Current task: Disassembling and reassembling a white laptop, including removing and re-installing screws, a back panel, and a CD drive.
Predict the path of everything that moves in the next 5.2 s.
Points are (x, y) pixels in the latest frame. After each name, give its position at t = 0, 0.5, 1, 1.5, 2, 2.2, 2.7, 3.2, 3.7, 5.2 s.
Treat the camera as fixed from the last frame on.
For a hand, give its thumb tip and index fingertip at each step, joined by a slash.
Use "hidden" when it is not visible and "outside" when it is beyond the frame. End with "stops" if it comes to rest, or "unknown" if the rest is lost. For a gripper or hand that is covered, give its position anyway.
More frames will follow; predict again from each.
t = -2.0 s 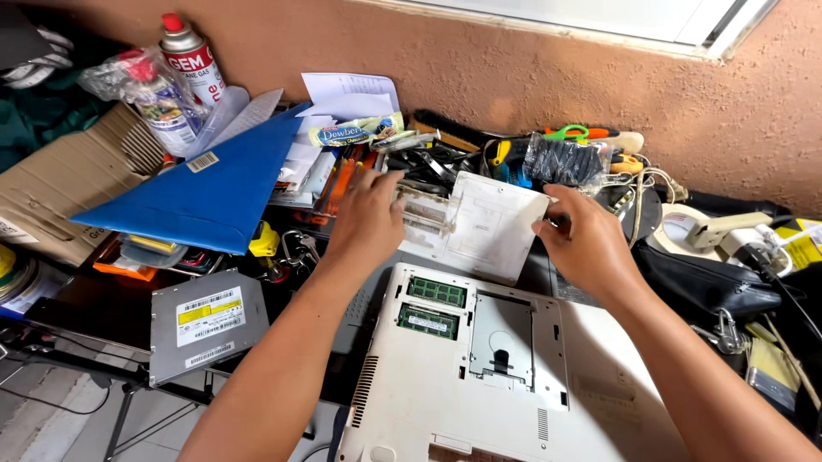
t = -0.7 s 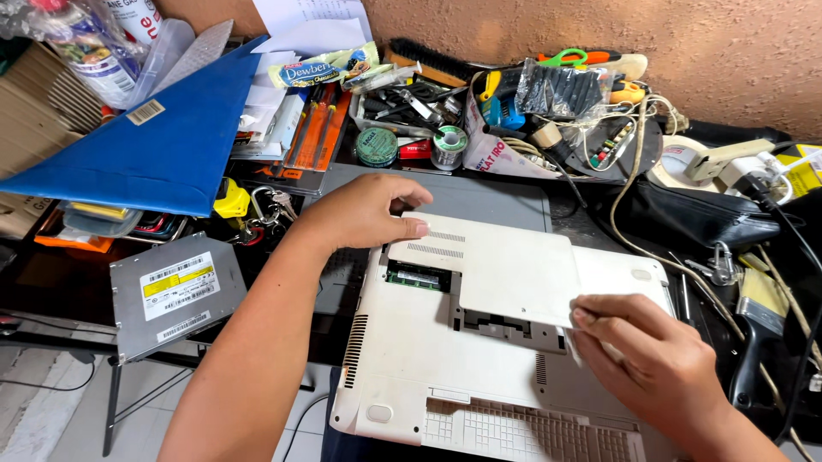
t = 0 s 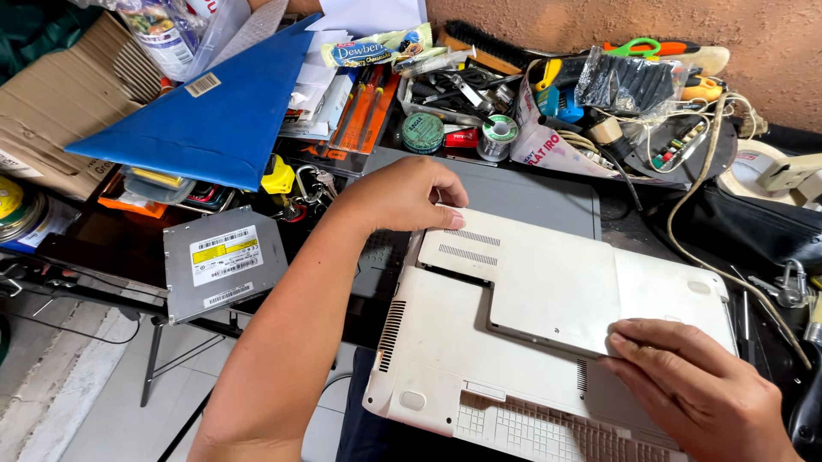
white laptop: (546, 353) (546, 353) (546, 353) (546, 353) (546, 353) (546, 353) (546, 353) (573, 356) (574, 357) (558, 316)
white laptop back panel: (533, 276) (531, 275) (533, 282) (537, 279) (530, 275) (532, 279) (523, 280) (521, 289) (523, 288) (537, 247)
left hand: (461, 225)/(461, 214) (461, 225)/(459, 213) (459, 231)/(466, 209) (459, 226)/(463, 207) (456, 224)/(461, 206) (455, 229)/(464, 217) (555, 443)/(568, 428) outside/(549, 370) (550, 395)/(554, 370) (542, 422)/(518, 334)
right hand: (611, 370)/(613, 348) (610, 367)/(608, 345) (626, 294)/(620, 278) (567, 313)/(569, 248) (566, 304)/(561, 236) (567, 312)/(558, 247) (551, 293)/(550, 229) (501, 257)/(510, 227) (505, 269)/(517, 222) (552, 251)/(530, 252)

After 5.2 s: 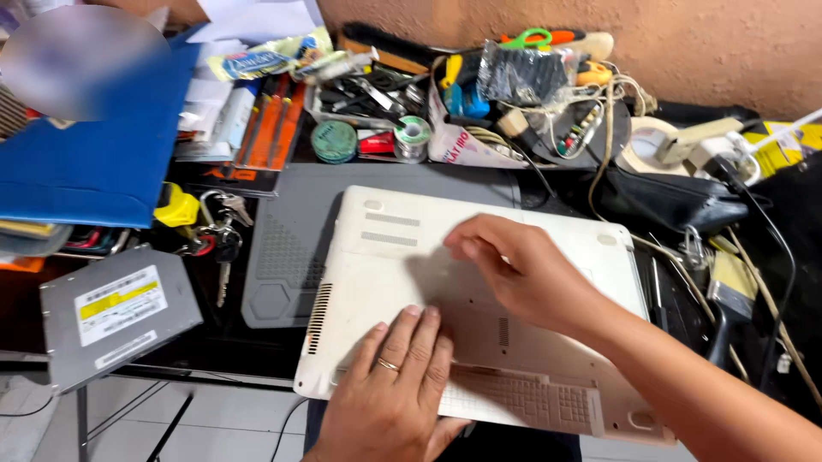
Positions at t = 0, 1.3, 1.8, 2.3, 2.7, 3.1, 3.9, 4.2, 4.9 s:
white laptop: (478, 312) (472, 266) (491, 269) (503, 272) (491, 308) (486, 316) stops
black precision screwdriver: (659, 305) (659, 305) (659, 305) (659, 305) (659, 305) (659, 305) (674, 294) (695, 312) (565, 263)
tiny screw: hidden hidden hidden hidden hidden (398, 267) hidden hidden (479, 302)
left hand: (478, 419)/(446, 334) (338, 271)/(292, 218) (287, 248)/(256, 188) (299, 299)/(301, 307) (284, 273)/(290, 273) (380, 274)/(382, 277) (446, 280)/(458, 287) (470, 271)/(477, 274) (470, 309)/(487, 275)

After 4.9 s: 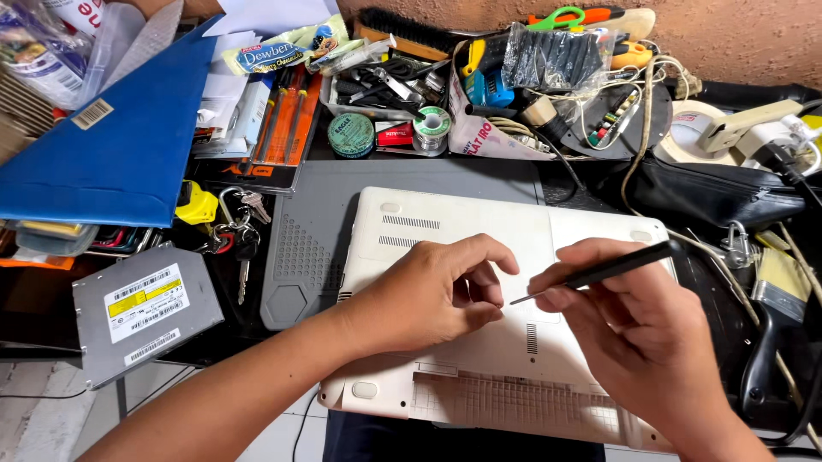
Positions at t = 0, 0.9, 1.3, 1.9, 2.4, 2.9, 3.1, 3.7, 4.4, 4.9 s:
black precision screwdriver: (597, 271) (562, 260) (536, 265) (532, 273) (518, 263) (540, 270) (532, 267) (527, 277) (531, 269) (521, 271)
left hand: (493, 313)/(511, 279) (494, 307)/(531, 277) (467, 304)/(526, 264) (485, 310)/(523, 272) (500, 292)/(519, 302) (518, 317)/(512, 293) (514, 295)/(521, 300) (517, 305)/(523, 299) (498, 291)/(521, 307) (495, 293)/(521, 309)
right hand: (556, 299)/(566, 263) (536, 296)/(608, 189) (527, 297)/(533, 221) (536, 291)/(536, 227) (542, 259)/(526, 218) (516, 276)/(517, 230) (531, 277)/(528, 200) (517, 266)/(512, 225) (513, 273)/(512, 230) (520, 276)/(506, 221)

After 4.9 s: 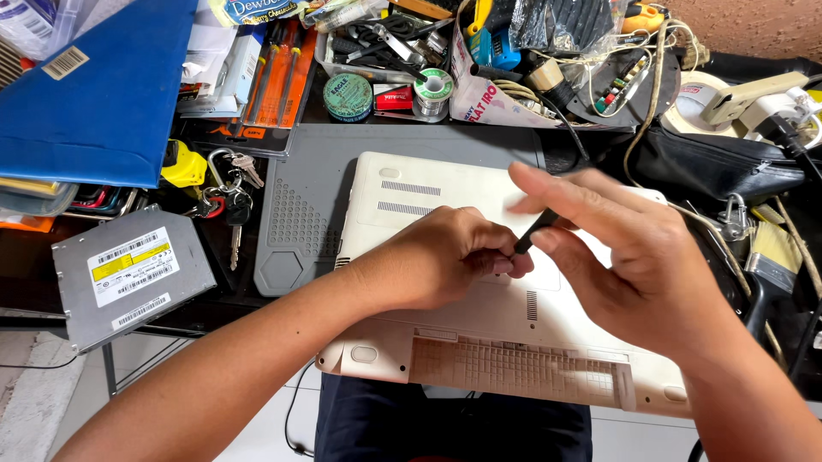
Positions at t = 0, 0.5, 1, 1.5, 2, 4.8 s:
white laptop: (507, 293) (507, 293) (507, 293) (507, 293) (510, 289) (505, 336)
black precision screwdriver: (533, 234) (539, 233) (537, 244) (819, 282) (712, 291) (720, 311)
left hand: (498, 262)/(524, 278) (482, 262)/(523, 279) (470, 234)/(506, 204) (287, 318)/(294, 292) (339, 289)/(334, 258) (197, 238)/(207, 214)
right hand: (530, 240)/(519, 181) (529, 240)/(521, 184) (529, 235)/(512, 193) outside (718, 337)/(709, 316) outside/(509, 394)

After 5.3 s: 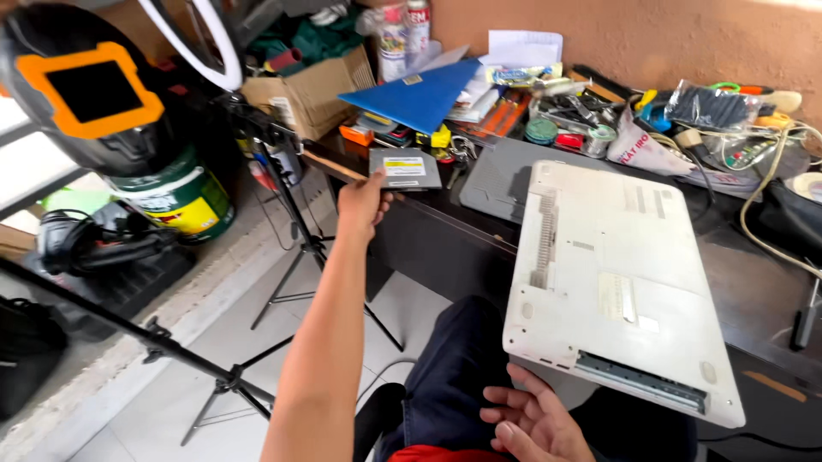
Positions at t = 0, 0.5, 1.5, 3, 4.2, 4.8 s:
silver CD drive with yellow label: (405, 168) (432, 199) (650, 454) (650, 426) outside (647, 442)
left hand: (382, 170)/(387, 184) (395, 219)/(393, 242) outside (603, 427)/(631, 442) outside (535, 399)/(537, 373)

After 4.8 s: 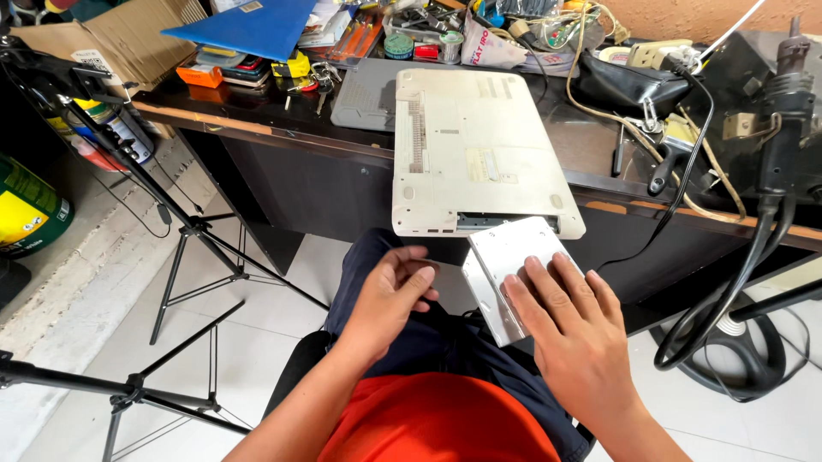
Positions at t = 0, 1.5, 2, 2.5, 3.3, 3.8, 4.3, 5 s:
silver CD drive with yellow label: (516, 269) (513, 233) (512, 224) stops
left hand: (427, 272)/(427, 255) (465, 265)/(415, 171) (470, 233)/(431, 183) (471, 221)/(449, 182) (473, 219)/(451, 175) (474, 220)/(446, 171) stops
right hand: (544, 303)/(511, 283) (539, 254)/(560, 199) (544, 229)/(554, 204) (542, 220)/(535, 200) (544, 214)/(541, 199) (550, 214)/(565, 188) stops

